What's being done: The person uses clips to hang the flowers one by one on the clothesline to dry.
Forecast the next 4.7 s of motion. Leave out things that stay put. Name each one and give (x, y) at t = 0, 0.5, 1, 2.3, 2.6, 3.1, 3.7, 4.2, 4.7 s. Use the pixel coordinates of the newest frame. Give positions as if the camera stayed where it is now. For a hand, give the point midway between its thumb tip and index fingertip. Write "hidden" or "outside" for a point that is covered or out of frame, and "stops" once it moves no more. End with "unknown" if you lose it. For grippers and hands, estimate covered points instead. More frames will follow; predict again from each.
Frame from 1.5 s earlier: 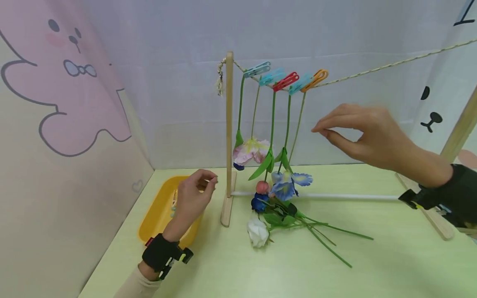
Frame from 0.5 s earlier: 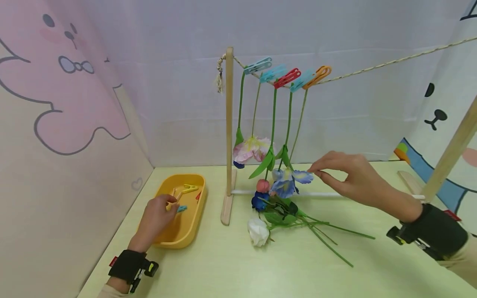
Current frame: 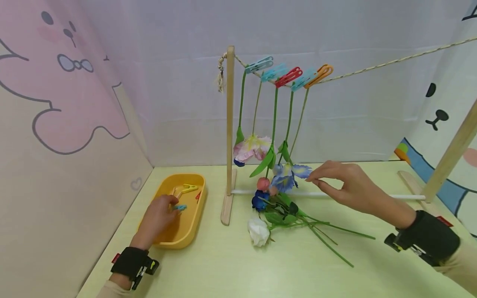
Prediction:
light blue clothespin: (180, 208) (183, 211) (190, 198) (261, 206) (273, 208) (280, 206) (301, 193) (309, 192) (309, 190)
white rose with green stem: (272, 228) (272, 228) (272, 228) (272, 228) (272, 228) (272, 228) (272, 228) (287, 228) (286, 227)
left hand: (178, 207) (185, 213) (192, 199) (256, 203) (268, 205) (273, 205) (289, 222) (284, 229) (278, 227)
right hand: (311, 183) (311, 188) (309, 191) (286, 206) (282, 213) (284, 209) (308, 195) (315, 195) (315, 193)

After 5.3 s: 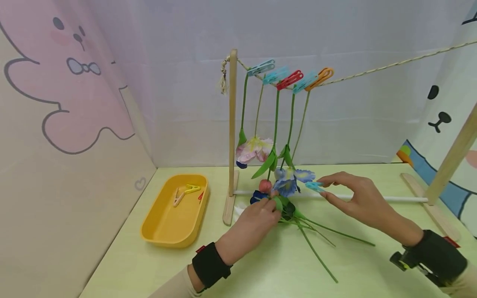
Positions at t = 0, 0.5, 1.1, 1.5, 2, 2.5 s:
light blue clothespin: (315, 187) (320, 178) (336, 144) (348, 123) (360, 86) (359, 69)
white rose with green stem: (273, 210) (278, 215) (303, 202) (315, 179) (319, 158) (324, 141)
left hand: (271, 218) (275, 215) (297, 200) (308, 180) (314, 155) (320, 141)
right hand: (320, 190) (327, 180) (347, 148) (362, 122) (378, 78) (377, 58)

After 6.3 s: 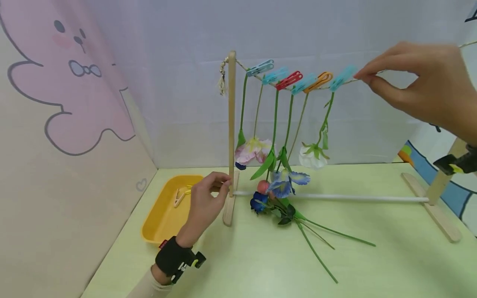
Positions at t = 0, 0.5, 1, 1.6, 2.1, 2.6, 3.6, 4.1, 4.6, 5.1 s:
large beige clothespin: (179, 199) (178, 198) (178, 197) (179, 198) (179, 197) (180, 195) (186, 192) (187, 186) (235, 206) (272, 220)
left hand: (230, 183) (184, 194) (175, 202) (177, 207) (173, 208) (180, 202) (181, 196) (183, 196) (232, 213) (270, 225)
right hand: (364, 80) (354, 127) (331, 163) (322, 179) (320, 183) (317, 187) (313, 191) (310, 192) (296, 203) (282, 216)

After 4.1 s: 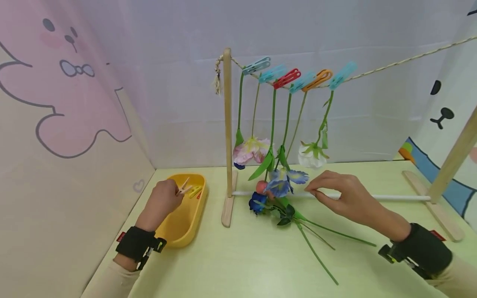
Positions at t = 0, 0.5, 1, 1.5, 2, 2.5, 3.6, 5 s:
large beige clothespin: (183, 188) (232, 208) (270, 223) (282, 222) (312, 201) (330, 193) (345, 182) (386, 84)
dark blue rose with dark leaves: (285, 213) (285, 213) (285, 213) (285, 213) (285, 213) (284, 213) (284, 216) (338, 159)
left hand: (180, 198) (230, 215) (268, 227) (282, 225) (290, 224) (295, 222) (293, 217) (340, 150)
right hand: (309, 193) (295, 205) (281, 219) (292, 222) (316, 204) (334, 196) (350, 185) (401, 74)

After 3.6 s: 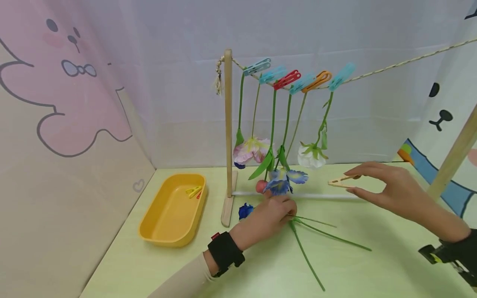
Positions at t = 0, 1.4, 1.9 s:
large beige clothespin: (343, 182) (385, 86) hidden
dark blue rose with dark leaves: (282, 215) (335, 160) hidden
left hand: (292, 216) (339, 151) unknown
right hand: (348, 186) (400, 77) unknown

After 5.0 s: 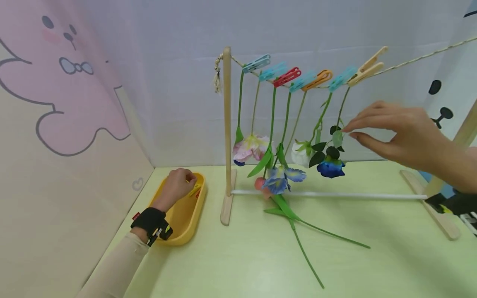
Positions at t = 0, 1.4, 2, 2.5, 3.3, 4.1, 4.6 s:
yellow clothespin: (195, 191) (191, 190) (218, 193) (259, 208) (286, 211) (306, 198) (326, 191)
left hand: (195, 180) (190, 190) (219, 191) (258, 205) (281, 209) (290, 217) (298, 220)
right hand: (350, 136) (323, 191) (309, 199) (293, 209) (288, 217) (312, 198) (330, 191)

